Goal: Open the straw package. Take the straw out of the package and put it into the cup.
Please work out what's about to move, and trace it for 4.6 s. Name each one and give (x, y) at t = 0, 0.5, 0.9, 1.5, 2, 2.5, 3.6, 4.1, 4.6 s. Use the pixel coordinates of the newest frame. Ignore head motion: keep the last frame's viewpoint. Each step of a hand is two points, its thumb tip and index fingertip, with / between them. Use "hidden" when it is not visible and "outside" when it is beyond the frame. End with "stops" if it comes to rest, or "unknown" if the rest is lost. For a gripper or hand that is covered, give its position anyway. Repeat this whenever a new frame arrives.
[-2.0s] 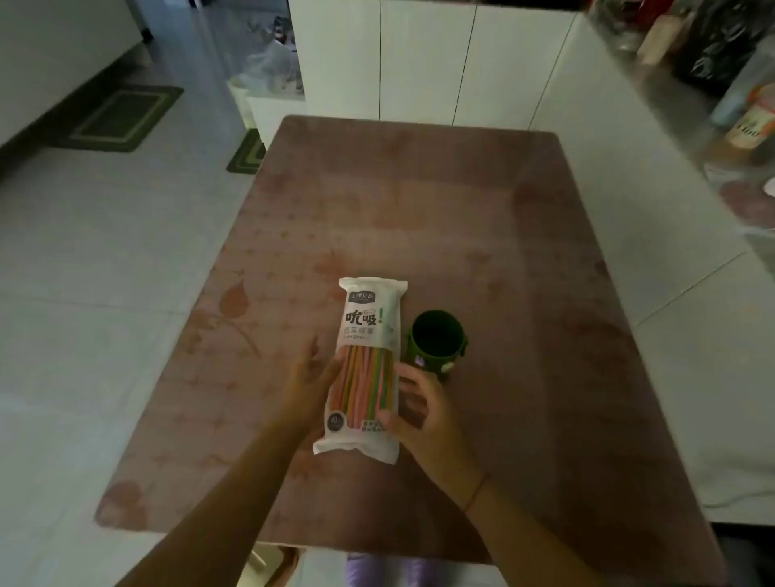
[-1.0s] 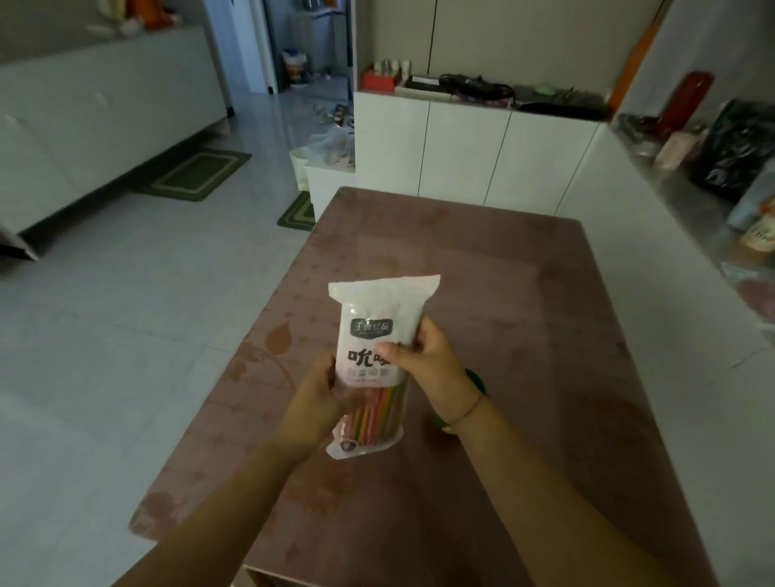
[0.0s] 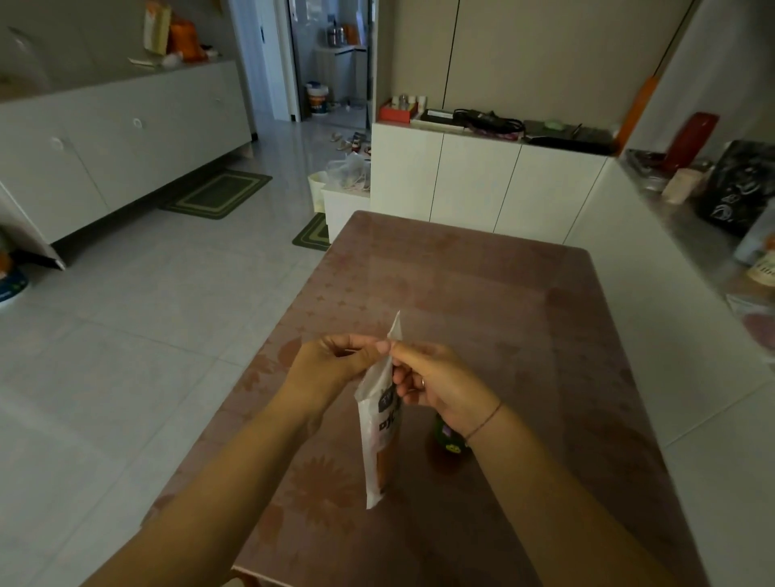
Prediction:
white plastic straw package: (381, 418) (391, 422) (390, 423) (406, 423) (418, 376) (372, 355) (352, 343) (326, 348) (356, 364)
bunch of orange, green and pink straws: hidden hidden hidden hidden hidden hidden hidden (464, 367) (487, 380)
left hand: (387, 347)/(390, 348) (405, 352)/(400, 362) (379, 347)/(386, 363) (394, 349)/(393, 360) (405, 380)/(424, 430) (393, 350)/(395, 336) (390, 353)/(380, 329) (361, 354)/(351, 331) (385, 366)/(378, 346)
right hand: (380, 343)/(389, 365) (412, 359)/(409, 370) (418, 360)/(416, 375) (442, 364)/(432, 356) (469, 355)/(452, 339) (481, 371)/(464, 356) (472, 366)/(472, 355) (505, 377)/(499, 372) (480, 371)/(469, 358)

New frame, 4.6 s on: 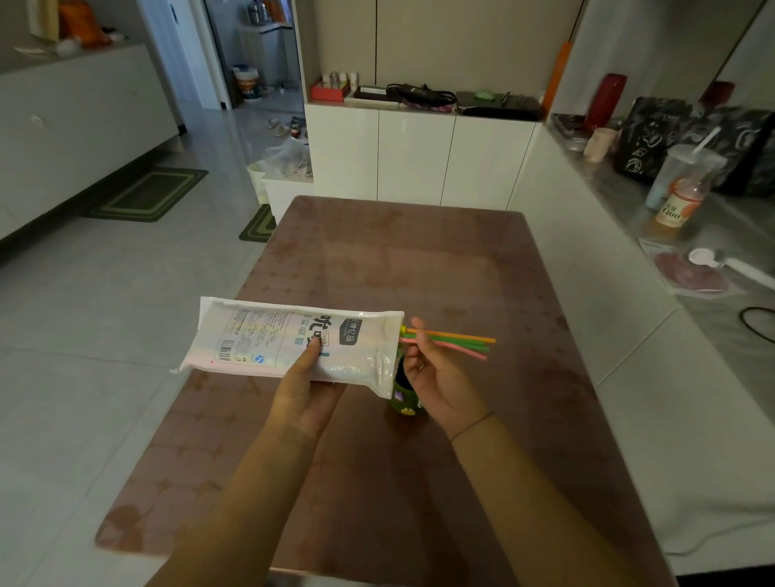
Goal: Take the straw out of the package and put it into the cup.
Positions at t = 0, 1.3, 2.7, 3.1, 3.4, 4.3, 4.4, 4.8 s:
white plastic straw package: (297, 343) (262, 357) (275, 320) (278, 295) (270, 306) (260, 347) (268, 350) (283, 357)
bunch of orange, green and pink straws: (424, 339) (484, 341) (457, 356) stops
bunch of thick yellow and pink straws: hidden (377, 330) (402, 355) hidden hidden (392, 326) (393, 327) (400, 321)
left hand: (326, 341)/(317, 322) (284, 352)/(275, 340) (321, 339)/(309, 317) (330, 331)/(321, 308) (324, 325)/(315, 310) (286, 337)/(284, 326) (292, 340)/(289, 329) (296, 345)/(295, 337)
right hand: (415, 331)/(407, 321) (497, 326)/(493, 328) (401, 331)/(382, 334) (391, 332)/(364, 336) (396, 335)/(369, 332) (418, 319)/(412, 317) (415, 317)/(408, 316) (418, 311)/(413, 308)

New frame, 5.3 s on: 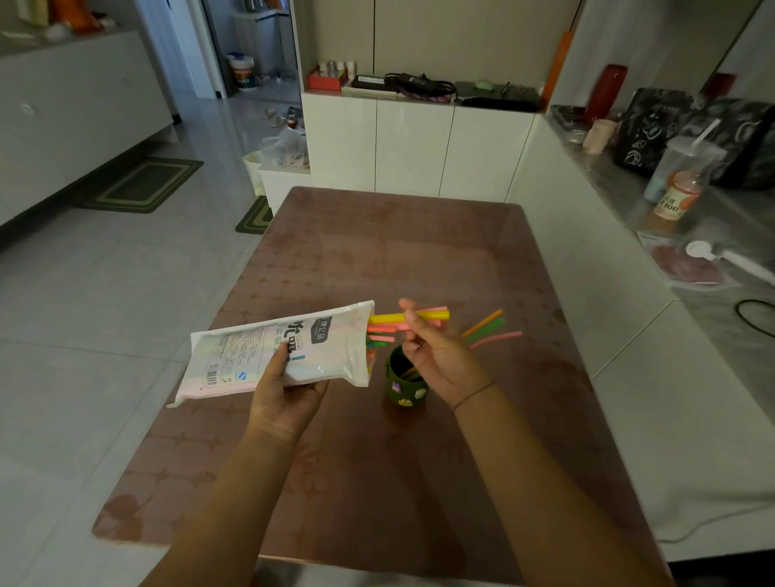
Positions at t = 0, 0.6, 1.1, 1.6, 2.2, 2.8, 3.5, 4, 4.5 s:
white plastic straw package: (276, 351) (236, 358) (246, 357) (255, 356) (268, 353) (276, 337) (247, 336) (267, 343) (272, 344)
bunch of thick yellow and pink straws: (400, 320) (457, 307) (483, 318) (439, 336) stops
bunch of green, pink and red straws: hidden hidden hidden hidden hidden (389, 330) (388, 321) (401, 311) (411, 310)
left hand: (295, 341)/(292, 332) (259, 345)/(256, 338) (270, 345)/(265, 339) (276, 346)/(271, 341) (289, 345)/(282, 339) (300, 328)/(294, 318) (279, 324)/(275, 313) (289, 331)/(285, 325) (294, 334)/(289, 327)
right hand: (404, 314)/(398, 305) (476, 290)/(471, 291) (500, 295)/(501, 307) (439, 314)/(448, 325) (475, 302)/(471, 305) (426, 301)/(423, 288) (413, 319)/(407, 316) (415, 307)/(414, 308) (423, 296)/(415, 301)

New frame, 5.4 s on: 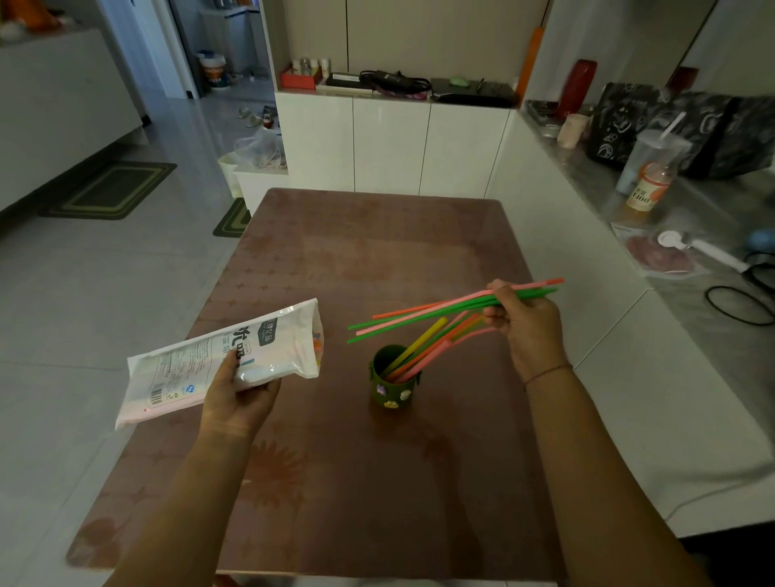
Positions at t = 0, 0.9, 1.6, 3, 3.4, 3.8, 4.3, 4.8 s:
white plastic straw package: (223, 361) (252, 357) (269, 344) (270, 345) (251, 349) (266, 349) (220, 361) (234, 358)
bunch of green, pink and red straws: (454, 306) (435, 335) (437, 336) (433, 335) (433, 335) (433, 335) (433, 335) hidden
bunch of blue, green, yellow and orange straws: hidden hidden hidden (376, 339) (385, 328) (403, 328) (455, 302) (421, 321)
left hand: (241, 345)/(238, 333) (275, 344)/(273, 337) (290, 335)/(286, 326) (299, 338)/(290, 325) (280, 339)/(269, 333) (294, 342)/(284, 335) (251, 347)/(242, 342) (263, 347)/(254, 340)
right hand: (495, 282)/(491, 289) (455, 297)/(454, 293) (462, 296)/(463, 284) (388, 328)/(385, 326) (426, 308)/(416, 316) (393, 322)/(387, 317) (480, 286)/(477, 292) (419, 309)/(428, 328)

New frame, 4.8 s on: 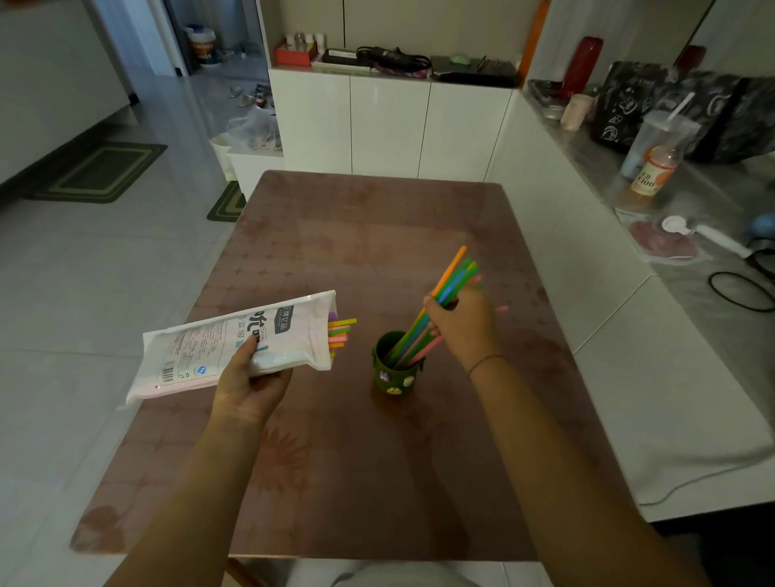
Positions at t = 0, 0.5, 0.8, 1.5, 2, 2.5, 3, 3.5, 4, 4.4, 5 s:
white plastic straw package: (235, 345) (241, 344) (246, 338) (248, 304) (242, 318) (264, 326) (232, 334) (221, 341) stops
bunch of blue, green, yellow and orange straws: (434, 307) (425, 323) (426, 321) (434, 315) (434, 315) (434, 315) (434, 315) (434, 315) (434, 315) (434, 315) hidden
bunch of yellow, pink, green and orange straws: hidden hidden hidden (382, 318) (382, 312) (403, 314) (427, 299) (465, 296) (483, 291) (499, 300) (441, 285)
left hand: (265, 333)/(255, 326) (270, 332)/(259, 326) (277, 328)/(265, 321) (291, 303)/(279, 285) (280, 312)/(266, 298) (295, 318)/(283, 310) (267, 323)/(254, 316) (255, 328)/(243, 320) (250, 329)/(240, 323) (252, 331)/(242, 323) (253, 335)/(242, 327)
right hand: (424, 295)/(433, 314) (443, 287)/(445, 288) (445, 287)/(448, 277) (378, 319)/(382, 309) (404, 310)/(401, 310) (394, 309)/(391, 299) (449, 285)/(446, 285) (505, 276)/(503, 275) (523, 273)/(520, 275) (527, 270)/(522, 276) (445, 247)/(449, 265)

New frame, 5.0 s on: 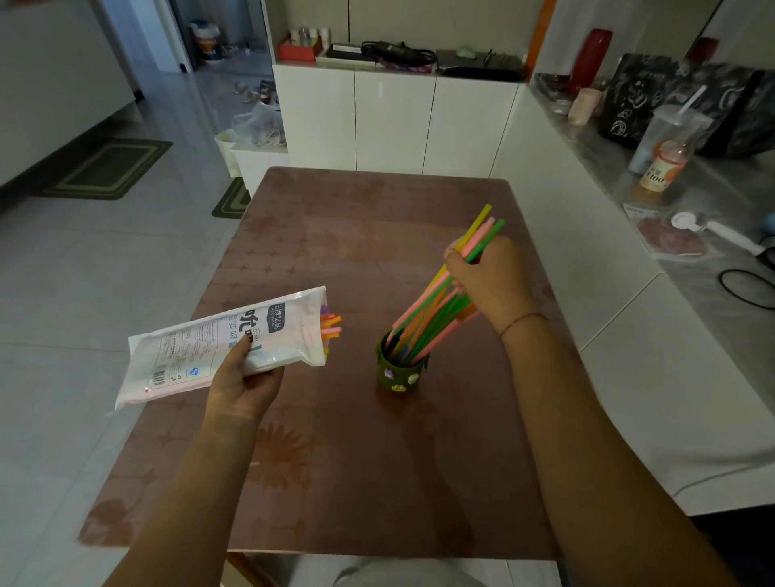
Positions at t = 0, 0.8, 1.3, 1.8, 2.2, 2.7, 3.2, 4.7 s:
white plastic straw package: (225, 344) (234, 344) (249, 325) (254, 328) (253, 330) (261, 336) (260, 339) (233, 350)
bunch of yellow, pink, green and orange straws: (446, 283) (433, 320) (440, 311) (440, 311) (440, 311) (440, 311) (440, 311) hidden
bunch of orange and pink straws: hidden (341, 330) (368, 330) (378, 329) (388, 326) (399, 320) (415, 318) (434, 316)
left hand: (258, 333)/(247, 324) (271, 330)/(255, 323) (288, 322)/(277, 304) (288, 322)/(276, 306) (289, 326)/(275, 311) (293, 328)/(282, 317) (293, 332)/(283, 320) (265, 342)/(255, 331)
right hand: (450, 244)/(454, 263) (466, 276)/(460, 273) (367, 325)/(374, 308) (383, 332)/(379, 326) (397, 327)/(393, 317) (396, 309)/(390, 316) (401, 307)/(402, 311) (420, 317)/(426, 328)

